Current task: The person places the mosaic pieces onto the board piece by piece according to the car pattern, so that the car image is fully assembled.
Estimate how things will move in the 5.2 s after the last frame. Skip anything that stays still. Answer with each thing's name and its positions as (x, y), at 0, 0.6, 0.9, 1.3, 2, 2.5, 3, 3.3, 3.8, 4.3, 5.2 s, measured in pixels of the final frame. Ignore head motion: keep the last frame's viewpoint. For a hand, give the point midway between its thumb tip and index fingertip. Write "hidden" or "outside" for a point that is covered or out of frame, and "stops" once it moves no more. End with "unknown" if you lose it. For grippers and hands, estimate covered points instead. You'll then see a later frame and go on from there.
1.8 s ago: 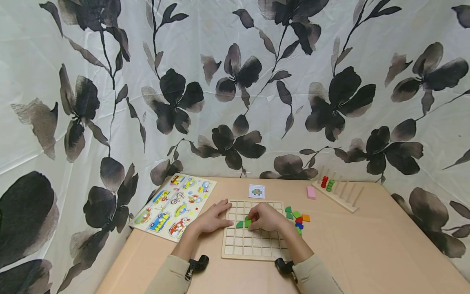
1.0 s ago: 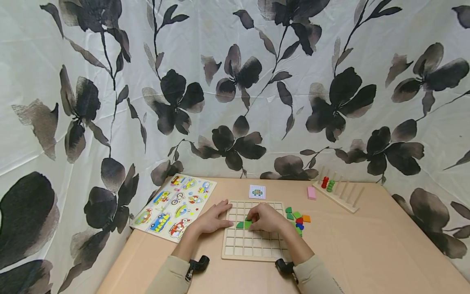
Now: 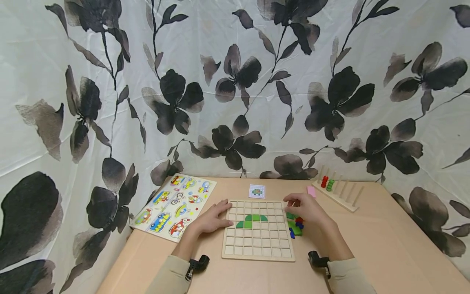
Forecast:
orange square tile: (306, 217) (306, 217) (305, 217) (305, 217) (306, 217) (305, 205) (289, 201) (281, 202) (271, 209) (259, 215) (257, 223)
right hand: (284, 207) (297, 211) (302, 216) (303, 219) (305, 220) (303, 206) (287, 202) (279, 205) (270, 210) (256, 218) (255, 227)

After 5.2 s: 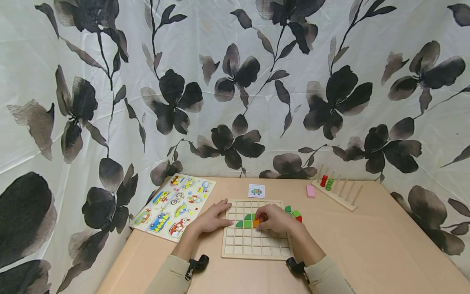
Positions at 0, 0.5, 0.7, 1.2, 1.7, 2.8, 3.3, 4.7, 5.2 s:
right hand: (254, 226) (255, 226) (255, 226) (256, 224) (266, 215) (291, 211) (296, 221) (300, 224) (301, 224)

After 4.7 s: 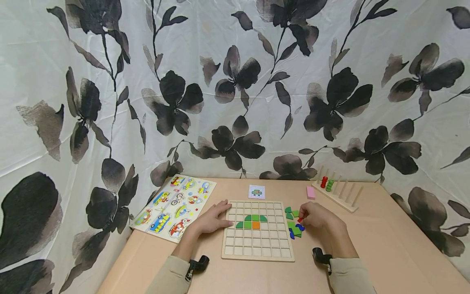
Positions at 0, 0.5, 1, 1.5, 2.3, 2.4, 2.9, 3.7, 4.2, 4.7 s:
red quarter-circle tile: (300, 220) (301, 219) (300, 216) (289, 203) (267, 219) (267, 221) (266, 224) stops
right hand: (300, 224) (301, 223) (299, 220) (286, 204) (262, 218) (262, 219) (262, 222) (261, 226) (261, 227) (269, 210)

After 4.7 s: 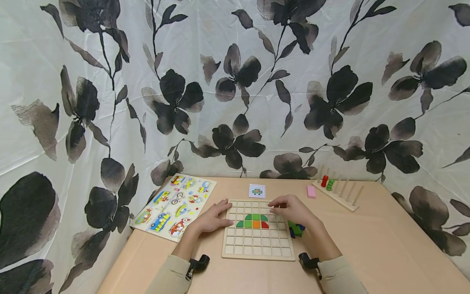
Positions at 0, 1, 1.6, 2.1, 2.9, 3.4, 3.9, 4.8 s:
dark green quarter-circle tile: (289, 209) (289, 209) (289, 211) (289, 210) (285, 205) (277, 207) (273, 216) (273, 225)
right hand: (269, 210) (285, 210) (288, 212) (288, 214) (284, 204) (274, 209) (269, 217) (269, 223)

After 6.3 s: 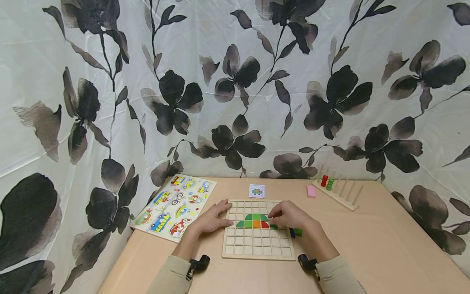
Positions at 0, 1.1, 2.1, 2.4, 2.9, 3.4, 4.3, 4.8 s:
dark green quarter-circle tile: (290, 217) (290, 217) (289, 218) (289, 218) (286, 211) (270, 209) (249, 217) (240, 224)
right hand: (269, 222) (287, 217) (286, 220) (287, 220) (284, 213) (268, 211) (246, 216) (240, 225)

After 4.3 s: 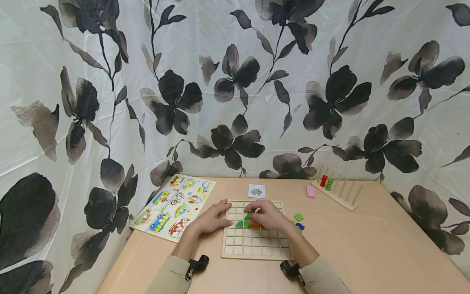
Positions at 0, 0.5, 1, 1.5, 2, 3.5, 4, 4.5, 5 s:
dark green quarter-circle tile: (248, 216) (239, 224) (239, 229) stops
right hand: (245, 216) (240, 225) (238, 231) (238, 233) (238, 236) (268, 211) (285, 210) (297, 219) (297, 220)

